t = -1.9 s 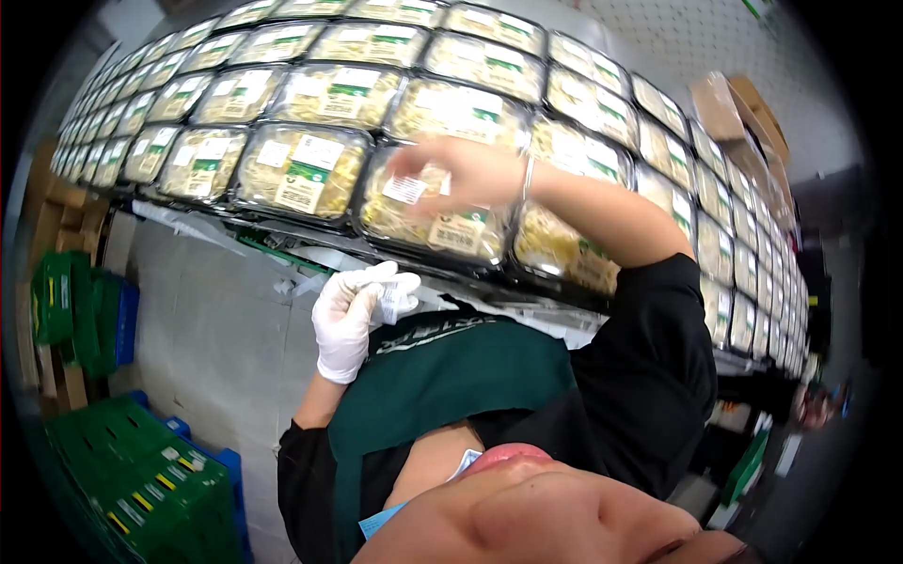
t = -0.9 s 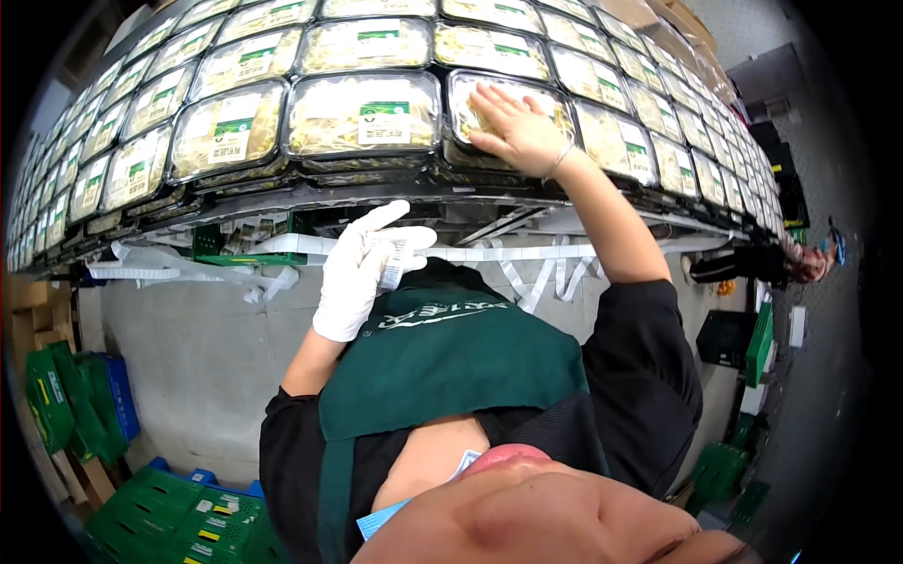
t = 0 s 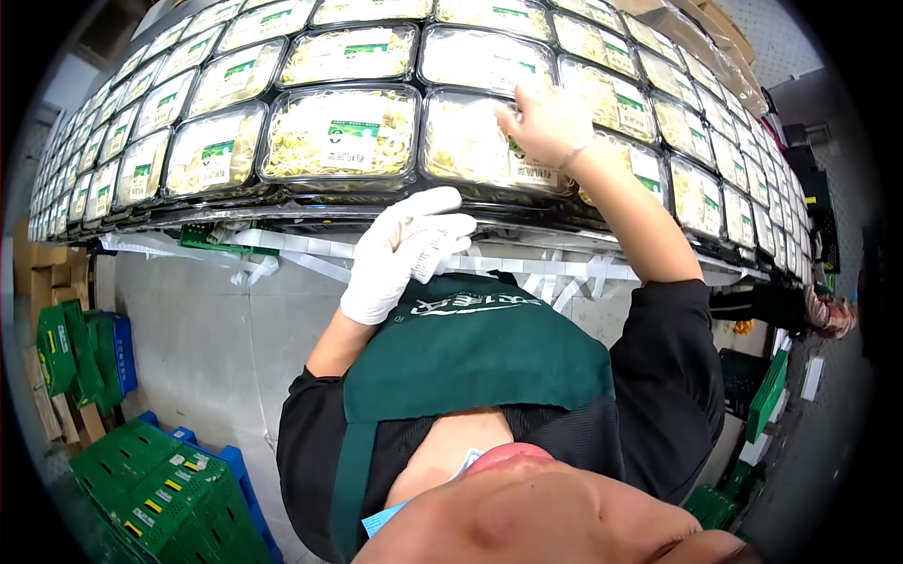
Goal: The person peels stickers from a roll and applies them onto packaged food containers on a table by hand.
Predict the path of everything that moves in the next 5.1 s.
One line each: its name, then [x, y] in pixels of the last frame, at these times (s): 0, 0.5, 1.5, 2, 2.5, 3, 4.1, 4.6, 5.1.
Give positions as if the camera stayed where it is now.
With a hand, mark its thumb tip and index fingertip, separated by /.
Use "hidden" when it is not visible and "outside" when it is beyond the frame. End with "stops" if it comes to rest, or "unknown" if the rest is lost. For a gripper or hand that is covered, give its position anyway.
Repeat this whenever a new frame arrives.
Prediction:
short white sticker strip: [427, 254] [385, 223] [391, 166] [426, 147] [406, 186] [394, 210] [399, 188] [536, 237] [616, 262]
small white printed sticker: [505, 121] [475, 125] stops
small white printed sticker: hidden hidden hidden hidden hidden hidden [407, 183] [603, 163] [604, 163]
left hand: [436, 232]/[450, 211] [385, 202]/[390, 185] [374, 163]/[375, 144] [394, 132]/[399, 125] [388, 169]/[394, 149] [375, 202]/[383, 181] [380, 173]/[399, 177] [533, 241]/[551, 219] [604, 241]/[599, 237]
right hand: [500, 112]/[519, 101] [459, 47]/[465, 44] outside [437, 120]/[422, 107] outside outside [422, 179]/[404, 140] [610, 158]/[618, 154] [638, 236]/[637, 213]

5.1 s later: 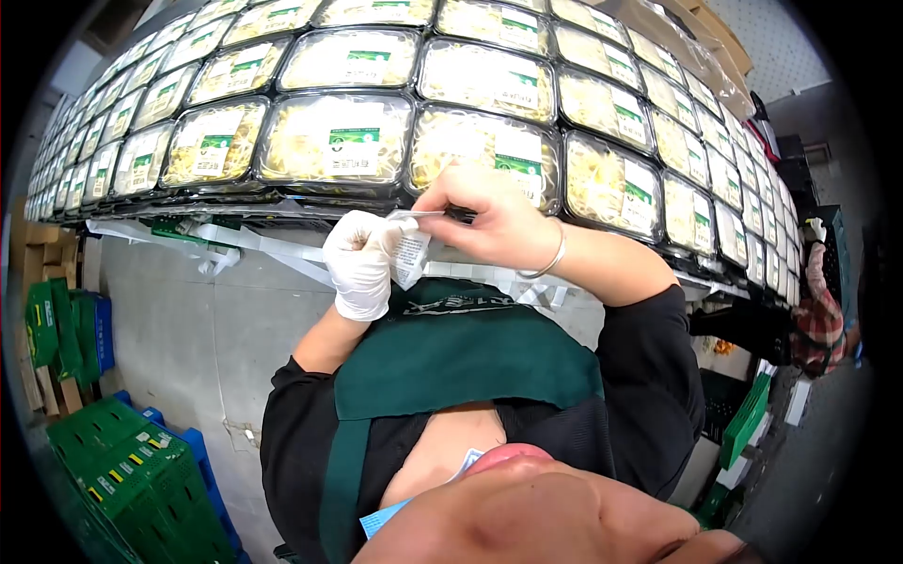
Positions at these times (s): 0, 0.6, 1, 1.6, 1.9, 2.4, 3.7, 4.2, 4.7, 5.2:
short white sticker strip: [408, 254] [347, 206] [382, 185] [427, 163] [429, 182] [465, 149] [571, 241] [614, 217] [597, 243] [589, 273]
small white printed sticker: [420, 213] [475, 62] [464, 59] [464, 59] [464, 59] [464, 59] hidden hidden hidden hidden
small white printed sticker: hidden hidden outside [479, 13] [479, 13] [479, 13] [479, 13] [479, 13] hidden hidden
small white printed sticker: hidden hidden hidden hidden hidden hidden hidden [632, 200] [592, 89] [626, 113]
left hand: [405, 229]/[397, 225] [336, 188]/[350, 178] [385, 176]/[388, 145] [419, 146]/[419, 137] [414, 173]/[418, 147] [450, 138]/[453, 136] [565, 225]/[572, 199] [606, 208]/[601, 196] [594, 243]/[601, 218] [598, 265]/[602, 242]
right hand: [426, 219]/[426, 192] [463, 60]/[475, 60] [465, 10]/[472, 9] [445, 127]/[427, 101] outside [479, 121]/[456, 93] [587, 36]/[588, 35] [634, 187]/[619, 167] [601, 89]/[609, 86] [621, 175]/[623, 170]

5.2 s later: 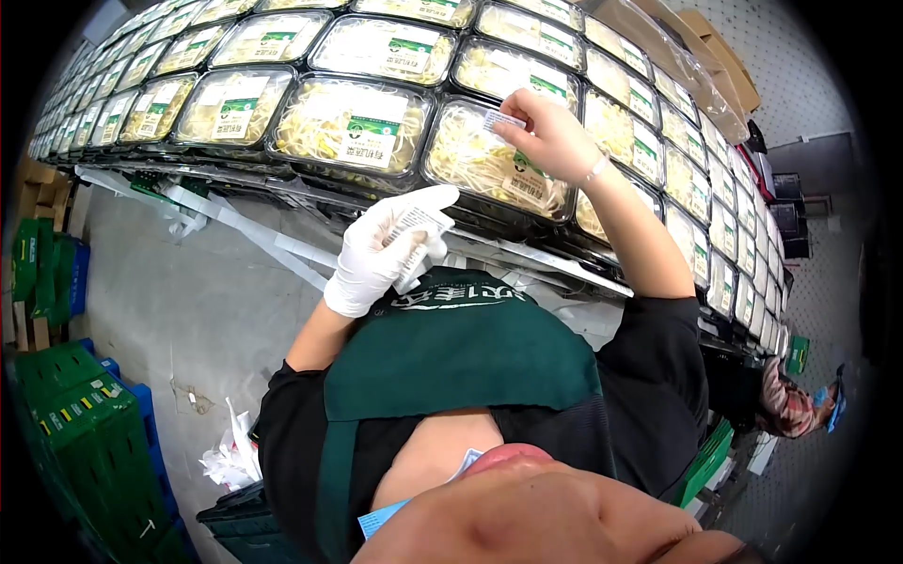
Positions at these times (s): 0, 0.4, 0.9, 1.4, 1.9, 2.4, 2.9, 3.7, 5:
short white sticker strip: [416, 240] [432, 254] [540, 262] [589, 250] [591, 246] [573, 210] [573, 203] [555, 201] [336, 376]
left hand: [429, 232]/[440, 204] [426, 236]/[435, 221] [534, 251]/[547, 239] [599, 242]/[598, 238] [593, 229]/[601, 219] [561, 195]/[534, 157] [566, 183]/[565, 165] [550, 188]/[540, 170] [326, 381]/[337, 367]
right hand: [492, 135]/[499, 131] [484, 182]/[493, 168] [605, 192]/[615, 185] [636, 171]/[637, 166] [619, 174]/[611, 160] [595, 209]/[577, 180] [610, 67]/[615, 66] [620, 35]/[623, 35] [349, 372]/[355, 367]

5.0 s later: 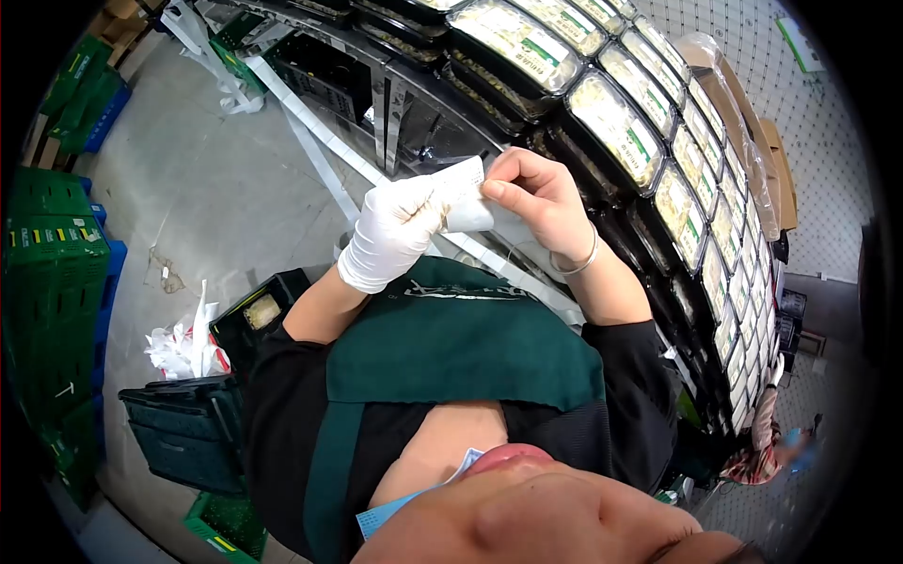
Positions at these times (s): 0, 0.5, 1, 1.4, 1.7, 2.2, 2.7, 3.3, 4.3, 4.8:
short white sticker strip: [460, 196] [371, 228] [426, 210] [571, 243] [631, 277] [553, 211] [412, 234] hidden hidden hidden
left hand: [445, 197]/[457, 193] [350, 226]/[368, 214] [402, 216]/[414, 203] [568, 230]/[573, 217] [642, 273]/[641, 270] [571, 217]/[566, 177] [420, 201]/[414, 161] [237, 284]/[229, 288] [270, 148]/[272, 152] [279, 137]/[281, 142]
right hand: [487, 190]/[490, 191] [506, 205]/[505, 214] [450, 229]/[465, 198] [585, 247]/[588, 233] [716, 271]/[716, 269] [723, 270]/[735, 260] [519, 224]/[527, 177] [467, 182]/[469, 179] [342, 37]/[348, 37] [344, 29]/[351, 30]

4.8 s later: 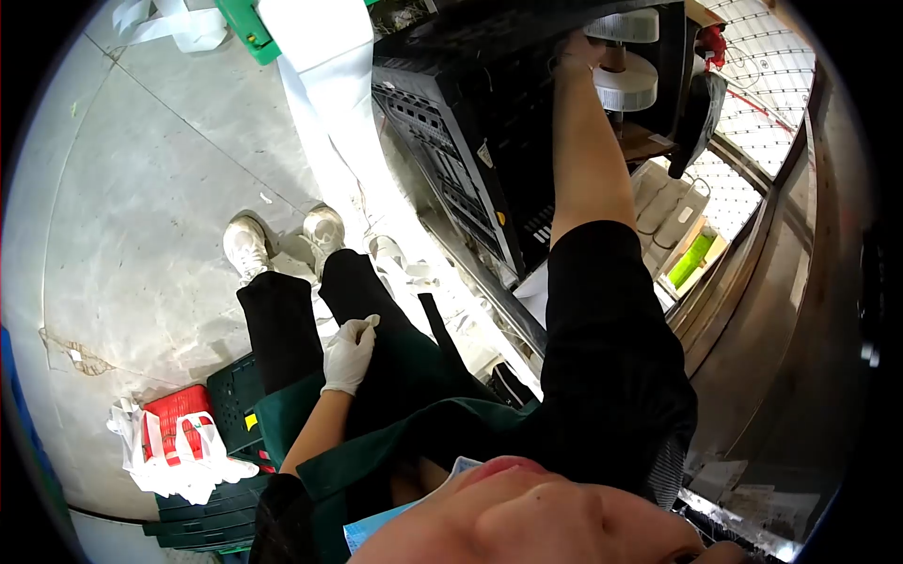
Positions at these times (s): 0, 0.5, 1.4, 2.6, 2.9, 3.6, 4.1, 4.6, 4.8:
long white sticker strip with blue tape: hidden [625, 30] [619, 28] [609, 32] [612, 77] outside [581, 555] [569, 539] [553, 518]
left hand: [371, 328]/[369, 330] [371, 321]/[372, 327] [363, 325]/[366, 328] [367, 326]/[371, 327] [356, 331]/[362, 332] outside [575, 555]/[576, 546] [570, 540]/[581, 525] [547, 498]/[552, 487]
right hand: [577, 23]/[577, 27] [636, 34]/[643, 43] [639, 27]/[655, 26] [637, 26]/[641, 33] [629, 87]/[640, 86] outside [580, 553]/[587, 555] [564, 542]/[565, 544] [555, 536]/[555, 537]

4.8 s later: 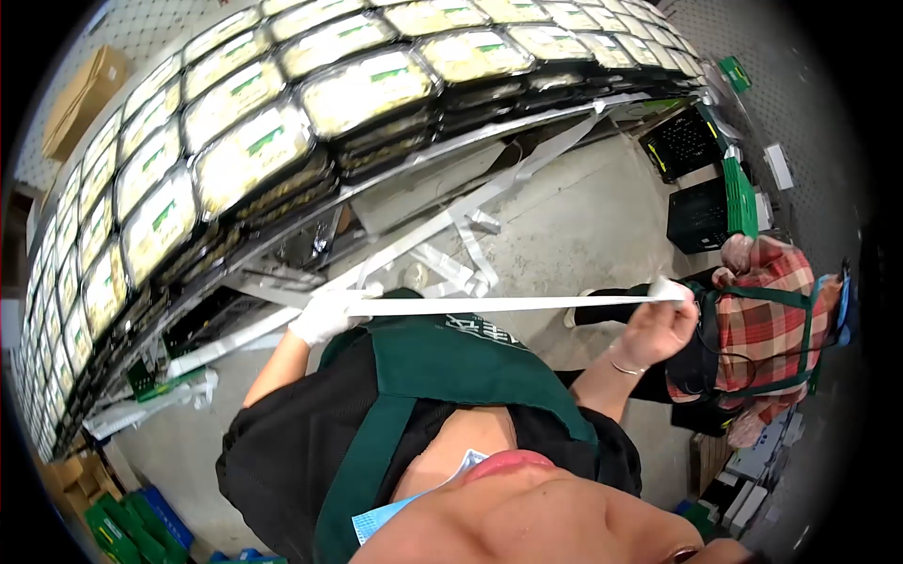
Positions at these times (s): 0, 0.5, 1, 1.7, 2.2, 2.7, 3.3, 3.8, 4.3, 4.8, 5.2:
long white sticker strip with blue tape: [501, 303] [643, 249] [664, 163] [665, 89] [613, 89] [588, 59] [581, 52] [571, 68] [576, 76] [579, 65] [577, 65]
small white printed sticker: hidden hidden hidden hidden hidden [585, 47] outside outside [496, 0] hidden hidden
left hand: [369, 318]/[379, 293] [547, 186]/[538, 192] [591, 139]/[585, 145] [663, 82]/[652, 69] [607, 80]/[603, 84] [578, 57]/[555, 38] [592, 61]/[565, 41] [564, 64]/[557, 56] [588, 75]/[568, 61] [574, 59]/[572, 57] [566, 67]/[551, 58]
right hand: [667, 296]/[672, 296] [686, 118]/[688, 113] [687, 100]/[685, 96] [664, 88]/[660, 81] [616, 78]/[616, 71] [591, 41]/[587, 39] outside outside outside [585, 61]/[574, 47] [580, 47]/[581, 42]

